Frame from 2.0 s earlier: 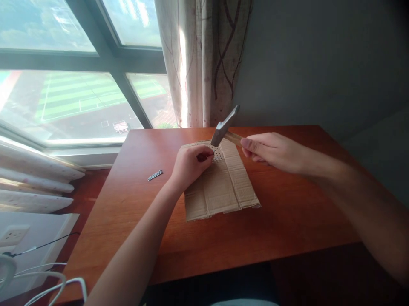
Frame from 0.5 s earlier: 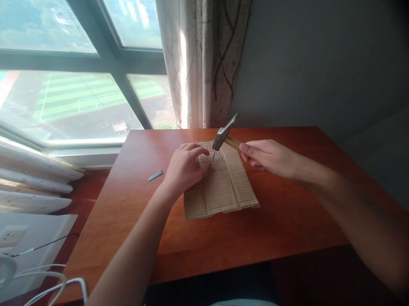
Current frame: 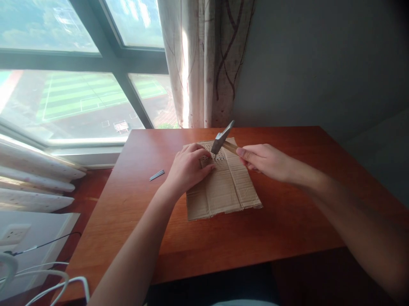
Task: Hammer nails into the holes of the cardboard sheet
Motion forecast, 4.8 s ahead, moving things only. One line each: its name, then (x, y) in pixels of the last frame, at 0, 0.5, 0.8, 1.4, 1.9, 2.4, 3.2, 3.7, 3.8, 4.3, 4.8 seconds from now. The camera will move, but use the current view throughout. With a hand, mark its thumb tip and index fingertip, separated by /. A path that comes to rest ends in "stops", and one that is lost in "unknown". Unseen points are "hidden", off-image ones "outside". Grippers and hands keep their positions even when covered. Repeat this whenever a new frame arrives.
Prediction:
hammer with wooden handle: (233, 149) (231, 153) (230, 153) (239, 143) (295, 130) (309, 133) stops
left hand: (212, 166)/(210, 159) (212, 166)/(211, 158) (212, 166)/(211, 159) (211, 166)/(210, 159) (211, 168)/(210, 160) (182, 153)/(183, 150) (160, 176)/(157, 179) (159, 176)/(155, 182) (159, 176)/(155, 183) (155, 174)/(153, 178) (158, 169)/(154, 175)
right hand: (235, 150)/(247, 167) (232, 155)/(245, 169) (232, 155)/(245, 169) (239, 148)/(253, 160) (280, 129)/(280, 150) (298, 129)/(289, 150) stops

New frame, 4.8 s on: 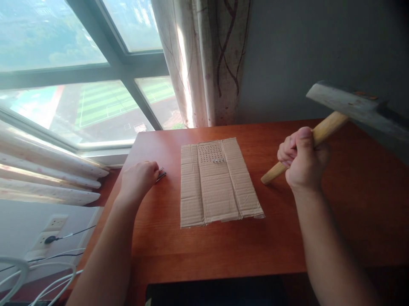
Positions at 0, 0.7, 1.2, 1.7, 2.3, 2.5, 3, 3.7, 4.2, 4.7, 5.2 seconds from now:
hammer with wooden handle: (323, 130) (324, 130) (325, 129) (322, 129) (319, 129) (275, 131) (227, 145) (225, 148) (225, 151) (225, 151) (223, 156)
small metal nail: (159, 171) (208, 157) (210, 158) (210, 158) (210, 159) (210, 160) (211, 156) (211, 158) (211, 162) stops
left hand: (160, 170)/(157, 176) (207, 158)/(206, 158) (207, 159)/(208, 159) (208, 159)/(207, 159) (208, 160)/(209, 160) (207, 161)/(209, 161) (207, 161)/(210, 161) (208, 162)/(211, 163) (207, 167)/(207, 160) stops

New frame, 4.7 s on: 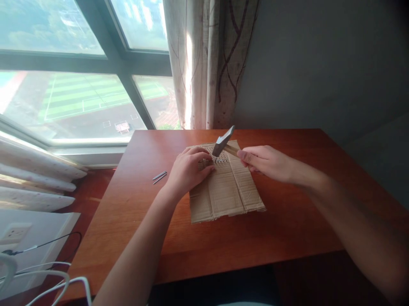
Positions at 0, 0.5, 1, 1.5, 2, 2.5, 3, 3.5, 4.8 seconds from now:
hammer with wooden handle: (233, 151) (230, 155) (239, 145) (292, 132) (304, 139) (310, 140) stops
small metal nail: hidden hidden hidden hidden (164, 176) (164, 177) (209, 151) (211, 156) (213, 157)
left hand: (212, 167)/(212, 161) (211, 167)/(211, 161) (212, 167)/(212, 162) (211, 166)/(212, 161) (162, 167)/(161, 169) (164, 179)/(164, 181) (208, 154)/(205, 152) (211, 158)/(209, 157) (210, 158)/(212, 158)
right hand: (235, 154)/(248, 168) (234, 157)/(247, 170) (242, 148)/(253, 162) (280, 132)/(281, 151) (288, 138)/(289, 157) (295, 138)/(292, 158) (293, 138)/(292, 157) stops

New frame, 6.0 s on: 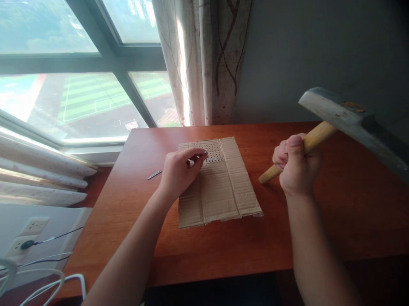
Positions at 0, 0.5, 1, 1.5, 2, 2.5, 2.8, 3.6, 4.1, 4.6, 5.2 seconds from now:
hammer with wooden handle: (316, 136) (317, 135) (314, 136) (241, 144) (223, 147) (222, 148) (222, 149) (220, 152) (221, 152) (219, 155) (295, 129)
left hand: (205, 157)/(206, 157) (205, 157)/(206, 156) (205, 159)/(205, 159) (202, 160)/(206, 160) (201, 161)/(205, 160) (202, 162)/(206, 161) (202, 162)/(206, 162) (205, 166)/(206, 157) stops
right hand: (292, 135)/(293, 158) (293, 136)/(293, 157) (291, 136)/(290, 157) (247, 147)/(255, 162) (227, 145)/(241, 166) (226, 147)/(241, 167) (226, 148)/(241, 168) (221, 152)/(239, 170) (223, 154)/(238, 170) (223, 155)/(238, 171) (273, 127)/(280, 149)

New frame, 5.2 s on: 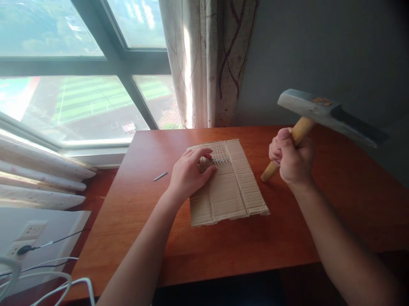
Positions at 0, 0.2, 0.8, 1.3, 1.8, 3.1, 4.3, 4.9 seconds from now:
hammer with wooden handle: (300, 131) (311, 135) (323, 135) (320, 136) (322, 136) (323, 136) (323, 137) (253, 140)
small metal nail: hidden hidden (163, 175) (165, 174) (166, 174) (209, 157) stops
left hand: (211, 166)/(211, 155) (212, 166)/(212, 158) (163, 170)/(161, 171) (162, 175)/(162, 177) (165, 174)/(164, 176) (208, 159)/(207, 158) stops
right hand: (281, 129)/(286, 150) (290, 132)/(293, 153) (306, 133)/(302, 155) (299, 135)/(300, 155) (301, 135)/(301, 155) (304, 134)/(302, 155) (303, 135)/(303, 156) (253, 142)/(262, 158)

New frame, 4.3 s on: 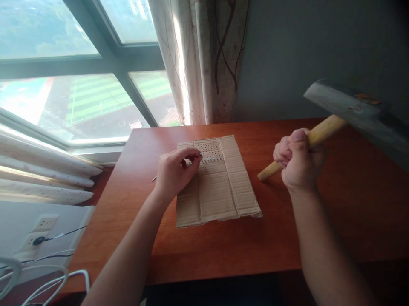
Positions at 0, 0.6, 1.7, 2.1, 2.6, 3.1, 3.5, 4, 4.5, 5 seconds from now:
hammer with wooden handle: (320, 133) (243, 137) (213, 149) (215, 148) (215, 151) (213, 154) (245, 129) (309, 130) (302, 127) (317, 127)
small metal nail: (154, 178) (154, 178) (154, 178) (154, 178) (154, 178) (154, 178) (154, 178) (158, 176) (161, 174) (194, 153)
left hand: (199, 159)/(199, 158) (198, 160)/(199, 160) (198, 162)/(201, 161) (198, 163)/(200, 159) (201, 167)/(201, 160) (199, 167)/(196, 158) (200, 168)/(198, 159) (164, 152)/(166, 149) (159, 174)/(159, 178) (194, 157)/(192, 155)
right hand: (296, 131)/(298, 155) (242, 140)/(255, 157) (214, 145)/(235, 167) (215, 145)/(236, 167) (215, 150)/(235, 169) (215, 155)/(235, 172) (238, 135)/(253, 151) (286, 126)/(290, 151) (283, 126)/(285, 149) (300, 125)/(295, 150)

